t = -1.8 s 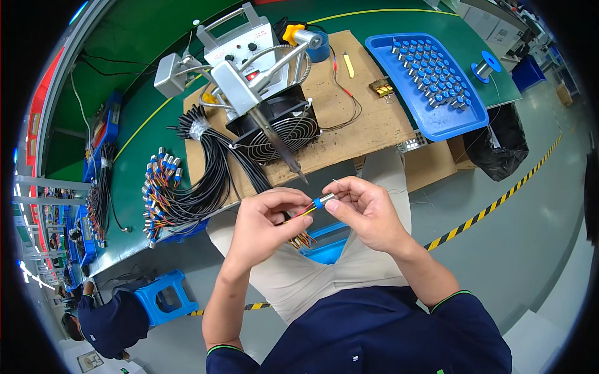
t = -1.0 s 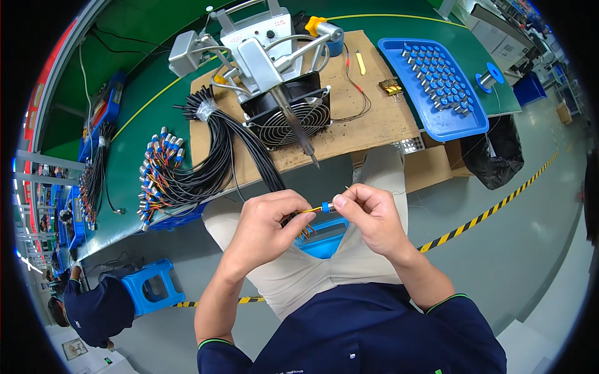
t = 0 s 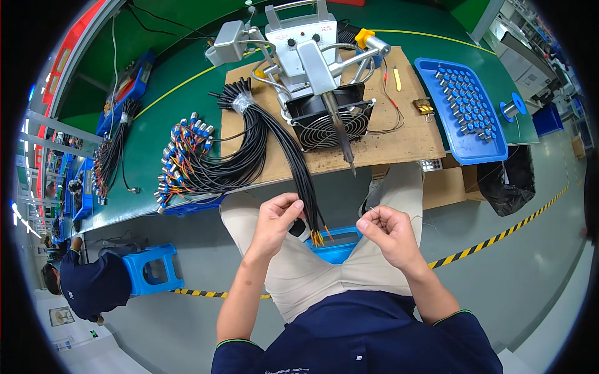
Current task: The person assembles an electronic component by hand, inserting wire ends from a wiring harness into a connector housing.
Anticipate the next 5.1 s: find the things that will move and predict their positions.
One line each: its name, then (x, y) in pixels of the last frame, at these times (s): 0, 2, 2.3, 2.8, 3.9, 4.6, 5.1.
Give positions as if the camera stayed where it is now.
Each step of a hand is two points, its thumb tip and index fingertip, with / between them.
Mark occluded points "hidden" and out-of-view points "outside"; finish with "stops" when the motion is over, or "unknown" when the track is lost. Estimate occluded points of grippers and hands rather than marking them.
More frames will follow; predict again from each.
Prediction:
black cable with red and yellow wire ends: hidden (294, 186) (281, 182) (283, 180) (288, 174) (283, 171) (284, 171)
blue and silver connector: hidden hidden hidden hidden (471, 143) (368, 204) (368, 201)
thin solder wire: (365, 213) (422, 218) (384, 218) (381, 205) hidden (435, 215) (438, 213)
left hand: (300, 205)/(305, 197) (343, 236)/(343, 234) (341, 221)/(339, 220) (345, 222)/(344, 221) (353, 216)/(355, 212) (348, 201)/(352, 201) (349, 201)/(355, 201)
right hand: (356, 223)/(359, 228) (361, 238)/(367, 242) (381, 224)/(382, 225) (359, 227)/(362, 223) (460, 146)/(468, 146) (366, 214)/(368, 196) (367, 212)/(371, 194)

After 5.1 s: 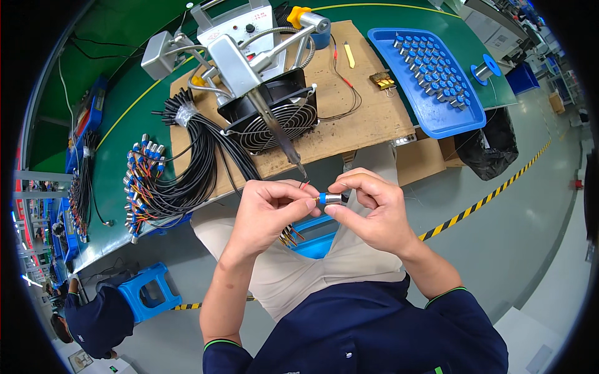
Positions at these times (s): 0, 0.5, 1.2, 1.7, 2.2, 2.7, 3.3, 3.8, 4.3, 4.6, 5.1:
black cable with red and yellow wire ends: (232, 182) (231, 181) (230, 177) (228, 177) (227, 174) (226, 174) (225, 173) (225, 172) (226, 169) (225, 170) (229, 165)
blue and silver connector: (330, 198) (329, 198) (328, 197) (324, 187) (321, 179) (320, 177) (320, 172) stops
thin solder wire: (412, 199) (414, 199) (413, 200) (343, 158) (338, 163) (316, 183) (314, 180) (312, 179) (311, 179) (310, 180) (316, 179)
left hand: (309, 202)/(315, 200) (305, 200)/(316, 199) (303, 202)/(314, 200) (302, 194)/(312, 193) (298, 186)/(307, 186) (298, 185)/(308, 182) stops
right hand: (331, 210)/(332, 189) (328, 209)/(331, 190) (327, 209)/(331, 190) (350, 172)/(342, 160) (345, 174)/(342, 168) (322, 190)/(328, 187) stops

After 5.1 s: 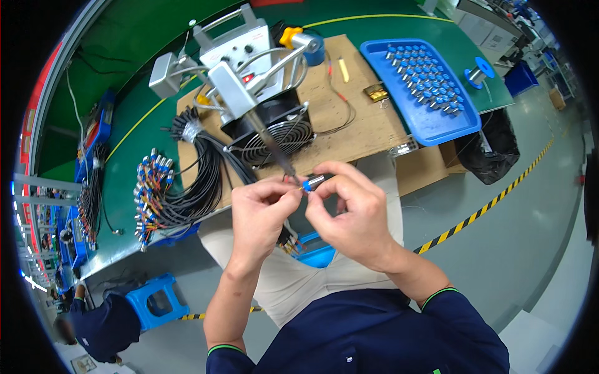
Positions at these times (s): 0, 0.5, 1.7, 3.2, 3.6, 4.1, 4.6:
black cable with red and yellow wire ends: (229, 180) (230, 184) (228, 195) (228, 195) (228, 195) (228, 195) (226, 199)
blue and silver connector: (313, 182) (309, 190) (316, 205) (321, 211) stops
thin solder wire: (308, 192) (307, 200) (324, 199) (333, 206) stops
left hand: (293, 195)/(299, 193) (288, 200)/(293, 198) (297, 211)/(306, 209) (289, 200)/(294, 197) (288, 205)/(291, 193) (288, 205)/(292, 200) (302, 212)/(305, 214)
right hand: (312, 199)/(321, 197) (310, 205)/(319, 205) (318, 208)/(315, 195) (323, 222)/(324, 205) stops

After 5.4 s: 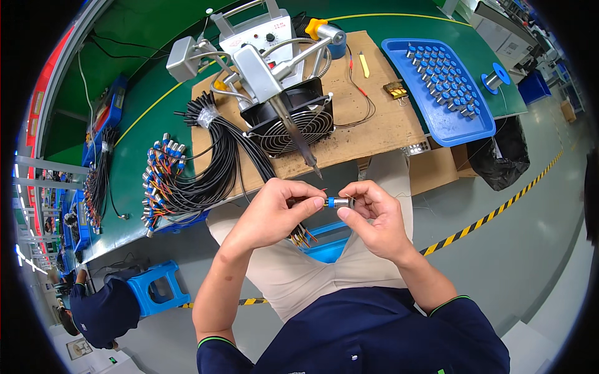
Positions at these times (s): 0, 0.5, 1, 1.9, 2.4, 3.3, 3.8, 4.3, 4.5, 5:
black cable with red and yellow wire ends: (243, 185) (243, 184) (244, 185) (244, 183) (244, 179) (245, 177) (245, 175) stops
blue and silver connector: (339, 202) (340, 200) (339, 202) (333, 190) (334, 182) (334, 176) stops
thin solder wire: (351, 196) (352, 195) (353, 198) (352, 181) (328, 189) stops
left hand: (320, 203)/(321, 204) (320, 198)/(321, 200) (317, 200)/(325, 203) (313, 190)/(321, 193) (314, 183)/(321, 187) (314, 183)/(319, 181) stops
right hand: (339, 213)/(340, 196) (339, 209)/(341, 194) (338, 212)/(342, 196) (361, 188)/(357, 184) (335, 194)/(338, 193) (334, 191)/(342, 191) stops

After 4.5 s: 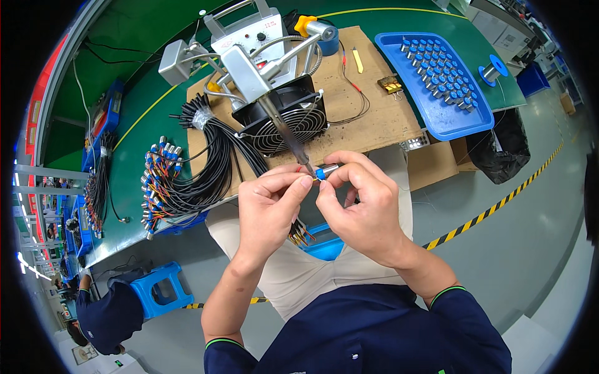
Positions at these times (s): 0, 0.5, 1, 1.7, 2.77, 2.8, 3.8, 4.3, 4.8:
thin solder wire: (319, 180) (320, 183) (321, 188) (321, 189) (326, 192) (326, 192) (339, 166) (329, 175) (324, 185)
right hand: (325, 186)/(335, 186) (325, 189)/(334, 187) (326, 195)/(334, 193) (327, 196)/(335, 195) (330, 199)/(339, 197) (330, 199)/(338, 197) (342, 177)/(347, 175) (337, 181)/(338, 179) (333, 191)/(331, 190)

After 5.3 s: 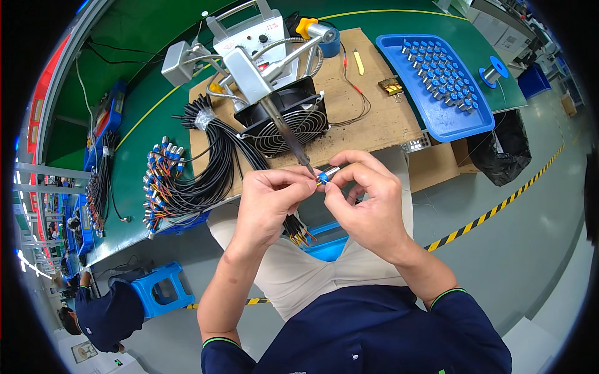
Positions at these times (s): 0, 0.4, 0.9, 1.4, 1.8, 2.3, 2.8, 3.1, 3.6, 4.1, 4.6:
black cable with red and yellow wire ends: (241, 173) (241, 172) (241, 170) (241, 166) (240, 166) (240, 166) (241, 168) (240, 169) (243, 181) (244, 192) (240, 196)
blue and silver connector: (328, 175) (328, 174) (328, 174) (326, 174) (325, 174) (326, 175) (327, 177) (327, 178) (328, 204) (333, 218) (336, 214)
thin solder wire: (323, 182) (322, 182) (322, 182) (320, 183) (319, 184) (319, 185) (320, 187) (319, 188) (358, 178) (351, 192) (349, 195)
left hand: (307, 186)/(315, 185) (308, 187)/(314, 184) (307, 187)/(311, 184) (306, 188)/(308, 182) (304, 187)/(307, 182) (304, 187)/(308, 183) (306, 188)/(310, 185) (307, 189)/(312, 186) (310, 212)/(318, 207) (316, 228)/(318, 225) (309, 225)/(311, 217)
right hand: (330, 188)/(334, 186) (328, 188)/(333, 187) (327, 188)/(333, 187) (324, 190)/(332, 188) (324, 192)/(331, 190) (325, 192)/(333, 190) (326, 195)/(335, 194) (325, 196)/(334, 194) (335, 199)/(331, 193) (340, 220)/(333, 209) (341, 205)/(343, 222)

